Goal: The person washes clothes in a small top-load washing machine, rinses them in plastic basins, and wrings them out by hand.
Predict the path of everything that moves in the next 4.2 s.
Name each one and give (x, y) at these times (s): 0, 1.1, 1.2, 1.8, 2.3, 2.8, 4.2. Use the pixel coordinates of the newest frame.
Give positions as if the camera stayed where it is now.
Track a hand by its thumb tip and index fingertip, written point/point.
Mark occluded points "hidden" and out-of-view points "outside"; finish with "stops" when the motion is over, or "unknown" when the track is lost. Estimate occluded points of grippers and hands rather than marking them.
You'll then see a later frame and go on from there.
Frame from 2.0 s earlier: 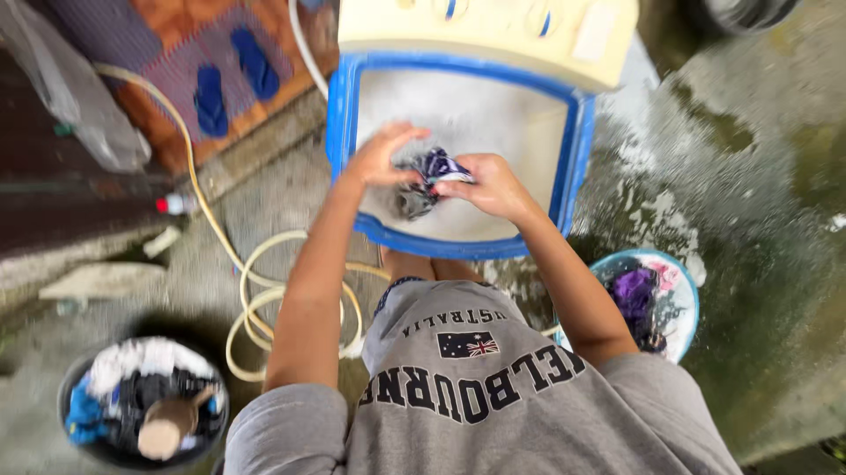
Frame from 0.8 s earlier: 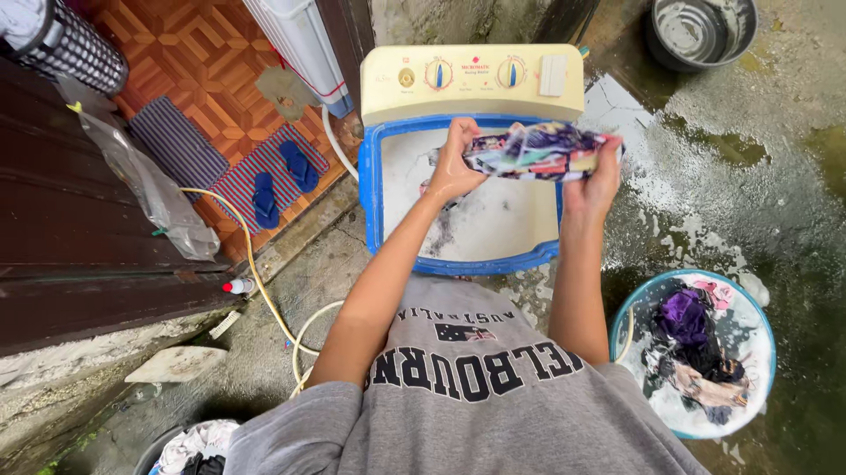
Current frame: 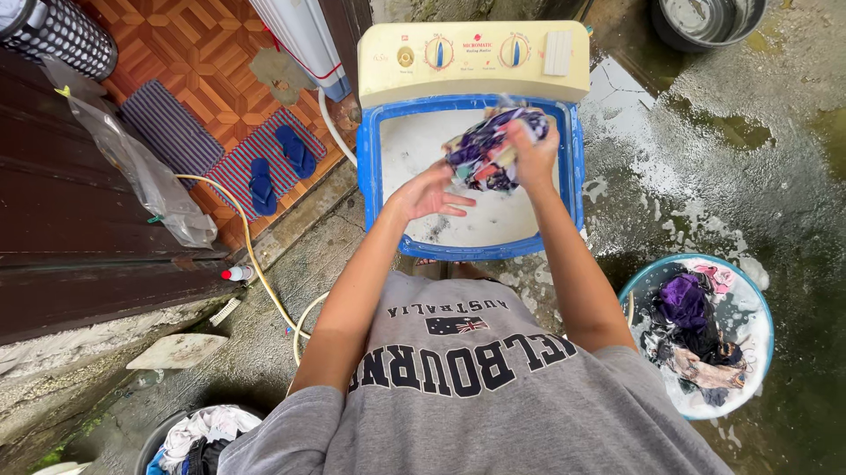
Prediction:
multicolored purple patterned garment: (492, 150) (480, 189) (478, 204) (608, 224) (703, 329) stops
left hand: (446, 170)/(463, 155) (484, 194)/(497, 182) (485, 204)/(495, 198) (615, 234)/(644, 174) (643, 272)/(663, 249) (534, 178)/(546, 163) (469, 242)/(473, 226)
right hand: (513, 125)/(518, 120) (471, 135)/(461, 146) (462, 154)/(456, 164) (677, 250)/(651, 224) (753, 367)/(755, 362) (610, 194)/(608, 183) (529, 221)/(551, 214)

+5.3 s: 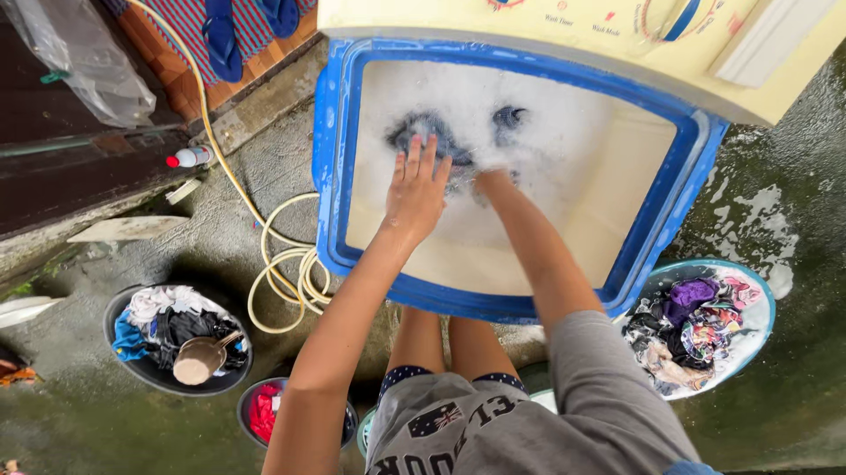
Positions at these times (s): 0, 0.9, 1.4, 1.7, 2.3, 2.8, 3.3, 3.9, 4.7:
blue striped shorts with black waistband: (443, 142) (688, 359) (478, 144) (458, 156) (450, 150) (588, 243) outside (589, 214) (564, 230)
left hand: (442, 202)/(448, 159) (568, 277)/(479, 251) (437, 156)/(441, 129) (423, 180)/(423, 162) (479, 183)/(488, 173) (544, 203)/(491, 113) (470, 49)/(466, 4) (575, 192)/(564, 141) (514, 188)/(565, 164)
right hand: (465, 191)/(469, 182) outside (500, 180)/(494, 139) (474, 172)/(480, 149) (460, 183)/(478, 144) outside outside (503, 235)/(664, 169) (579, 345)/(613, 249)

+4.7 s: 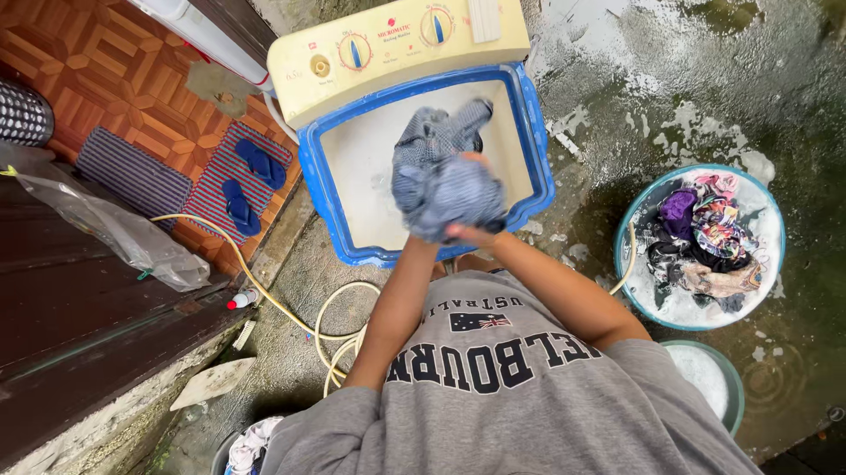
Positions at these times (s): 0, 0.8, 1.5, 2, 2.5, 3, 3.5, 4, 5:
blue striped shorts with black waistband: (446, 178) (479, 158) (440, 174) (583, 207) (674, 309) stops
left hand: (424, 181)/(450, 159) (475, 212)/(480, 185) (449, 205)/(446, 164) (565, 248)/(593, 201) (567, 298)/(584, 282) (457, 194)/(471, 178) (340, 218)/(324, 179) (333, 215)/(327, 176) (460, 249)/(443, 222)
right hand: (468, 221)/(463, 167) (440, 138)/(425, 155) (421, 136)/(439, 115) (665, 249)/(644, 226) (646, 367)/(648, 368) (585, 212)/(588, 204) (459, 216)/(472, 179) (408, 233)/(418, 208) (459, 205)/(470, 175)

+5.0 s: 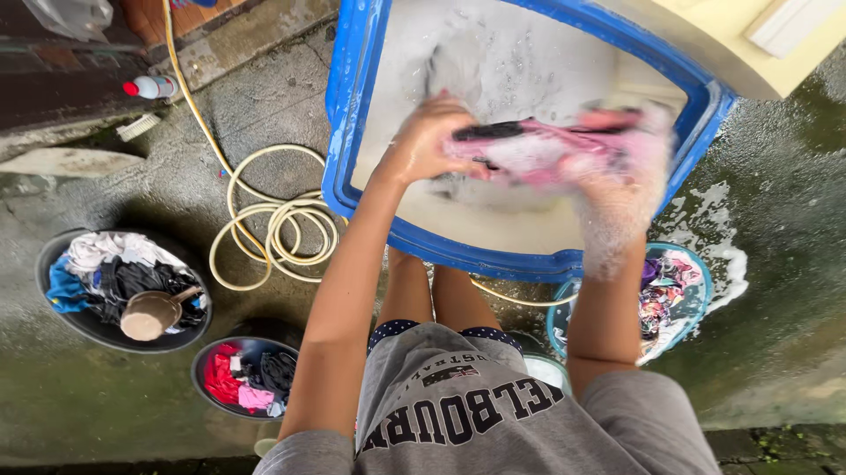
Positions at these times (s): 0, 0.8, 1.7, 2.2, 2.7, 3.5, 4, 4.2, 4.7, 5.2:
small pink garment with black trim: (549, 148) (477, 126) (492, 160) (495, 144) (492, 141) outside (559, 101) (520, 109) (616, 84) (745, 274)
left hand: (478, 174)/(477, 124) (469, 107)/(468, 91) (464, 169)/(472, 127) (490, 116)/(483, 110) (507, 146)/(494, 152) outside (572, 201)/(581, 199) (538, 195)/(534, 194) (661, 47)/outside (679, 250)/(739, 213)
right hand: (574, 174)/(611, 126) (483, 130)/(495, 130) (501, 174)/(529, 158) (432, 177)/(454, 171) (542, 115)/(524, 106) (553, 69)/(548, 43) (570, 13)/(536, 12) (497, 102)/(480, 95) (648, 142)/(668, 99) (721, 353)/(730, 345)

